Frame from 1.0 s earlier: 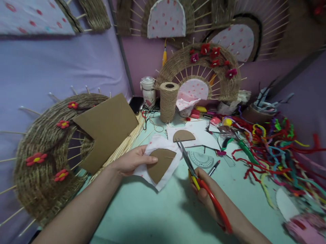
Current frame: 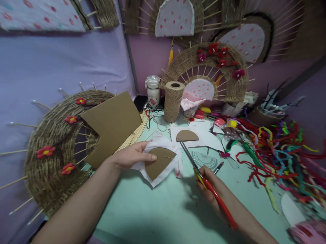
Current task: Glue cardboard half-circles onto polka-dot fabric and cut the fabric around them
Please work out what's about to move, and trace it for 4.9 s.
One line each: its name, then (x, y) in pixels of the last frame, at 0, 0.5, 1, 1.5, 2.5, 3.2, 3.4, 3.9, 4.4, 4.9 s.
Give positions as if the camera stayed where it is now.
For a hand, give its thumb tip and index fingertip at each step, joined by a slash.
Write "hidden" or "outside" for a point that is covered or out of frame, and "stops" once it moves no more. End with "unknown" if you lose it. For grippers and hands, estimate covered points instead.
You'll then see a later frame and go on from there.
cardboard half-circle glued on polka-dot fabric: (159, 162) (160, 164) (173, 179) (171, 181) (158, 165) (158, 167) (157, 167) stops
red and yellow handled scissors: (204, 182) (202, 185) (218, 175) (203, 186) stops
left hand: (157, 160)/(161, 152) (160, 163)/(166, 152) (178, 176)/(182, 167) (178, 175)/(183, 164) (158, 161)/(163, 152) (158, 164)/(162, 156) (157, 164)/(162, 155) (157, 164)/(162, 155) (155, 161)/(159, 153) (155, 161)/(158, 155)
right hand: (197, 193)/(203, 187) (210, 192)/(198, 188) (196, 176)/(197, 166) (194, 185)/(193, 174) (197, 191)/(198, 186) (194, 191)/(203, 189) (194, 190)/(204, 189) (194, 189)/(205, 189) (195, 192)/(208, 191) (198, 193)/(208, 191)

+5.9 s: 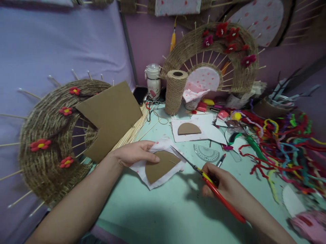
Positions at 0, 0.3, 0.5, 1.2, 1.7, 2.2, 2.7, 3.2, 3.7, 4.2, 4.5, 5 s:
cardboard half-circle glued on polka-dot fabric: (160, 165) (160, 166) (159, 165) (159, 170) (159, 170) (159, 171) (159, 170) (160, 171) (172, 136) (171, 136) (175, 132) (169, 135)
red and yellow handled scissors: (207, 179) (208, 180) (208, 178) (206, 181) (206, 181) (206, 181) (206, 181) (206, 180) (214, 169) (206, 172) (208, 171) (203, 172)
left hand: (161, 162)/(166, 155) (161, 161)/(165, 155) (161, 158)/(167, 156) (164, 163)/(167, 161) (164, 164)/(168, 161) (164, 164)/(168, 161) (164, 163)/(168, 160) (165, 164)/(169, 161) (147, 133)/(161, 131) (169, 138)/(164, 125) (171, 133)/(169, 125) (172, 137)/(167, 125)
right hand: (197, 188)/(212, 182) (198, 186)/(212, 184) (200, 189)/(211, 183) (201, 194)/(208, 184) (199, 194)/(207, 183) (198, 195)/(208, 183) (197, 194)/(208, 183) (197, 191)/(210, 184) (202, 170)/(212, 174) (195, 172)/(204, 177) (200, 170)/(206, 177) (196, 172)/(200, 179)

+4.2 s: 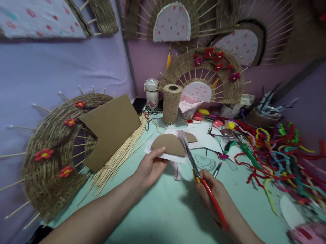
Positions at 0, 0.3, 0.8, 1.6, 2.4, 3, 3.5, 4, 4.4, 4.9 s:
left hand: (165, 147)/(161, 134) (167, 143)/(166, 135) (168, 146)/(164, 135) (171, 148)/(171, 141) (173, 149)/(175, 150) (169, 146)/(167, 137) (169, 147)/(167, 136) (172, 150)/(170, 138) (171, 150)/(170, 138) (168, 149)/(166, 136)
right hand: (191, 181)/(201, 187) (195, 178)/(202, 186) (192, 181)/(197, 189) (198, 185)/(196, 191) (195, 182)/(197, 190) (191, 183)/(203, 190) (194, 185)/(203, 191) (197, 187)/(201, 192) (195, 187)/(204, 192) (193, 190)/(203, 192)

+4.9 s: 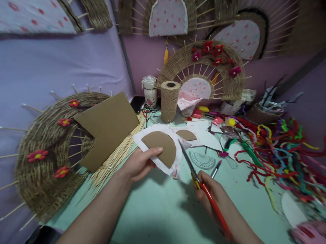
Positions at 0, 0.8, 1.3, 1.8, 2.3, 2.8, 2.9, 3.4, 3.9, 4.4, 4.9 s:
cardboard half-circle glued on polka-dot fabric: (161, 147) (163, 151) (163, 150) (163, 153) (165, 155) (165, 155) (164, 155) (163, 155) (166, 157) stops
left hand: (164, 148)/(163, 135) (166, 154)/(169, 145) (162, 144)/(164, 140) (163, 146)/(167, 144) (165, 149)/(169, 147) (164, 148)/(168, 147) (164, 147)/(167, 146) (163, 145)/(166, 144) (166, 148)/(168, 146) stops
right hand: (191, 190)/(201, 191) (191, 192)/(201, 192) (191, 193)/(202, 192) (192, 196)/(201, 192) (189, 193)/(201, 192) (190, 192)/(202, 192) (191, 192)/(202, 192) (192, 194)/(201, 193) (189, 191)/(201, 192) (190, 193)/(201, 192) (192, 196)/(201, 193)

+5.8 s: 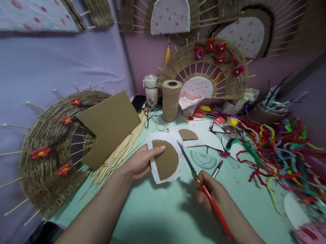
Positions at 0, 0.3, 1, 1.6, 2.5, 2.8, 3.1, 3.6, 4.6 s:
cardboard half-circle glued on polka-dot fabric: (166, 159) (164, 159) (163, 160) (164, 163) (160, 163) (158, 164) (158, 166) (158, 167) (157, 170)
left hand: (165, 148)/(168, 148) (164, 148)/(167, 149) (164, 151)/(167, 149) (166, 155)/(168, 153) (162, 155)/(166, 155) (161, 157)/(167, 158) (162, 160)/(169, 162) (163, 160)/(167, 163) (163, 162)/(167, 165)
right hand: (194, 193)/(205, 191) (192, 194)/(206, 191) (195, 197)/(202, 191) (194, 197)/(204, 193) (195, 198)/(201, 192) (196, 201)/(200, 193) (190, 200)/(199, 194) (191, 199)/(203, 195) (193, 205)/(201, 195)

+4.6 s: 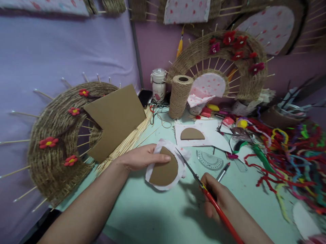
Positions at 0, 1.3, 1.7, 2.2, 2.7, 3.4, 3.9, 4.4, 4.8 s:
cardboard half-circle glued on polka-dot fabric: (165, 168) (163, 172) (162, 169) (163, 172) (162, 171) (162, 176) (161, 175) (160, 178) (158, 181)
left hand: (172, 160)/(175, 163) (173, 158)/(175, 166) (169, 156)/(173, 160) (173, 161)/(174, 164) (171, 158)/(173, 162) (173, 157)/(172, 165) (173, 158)/(172, 165) (174, 162)/(171, 172) (175, 167)/(172, 179)

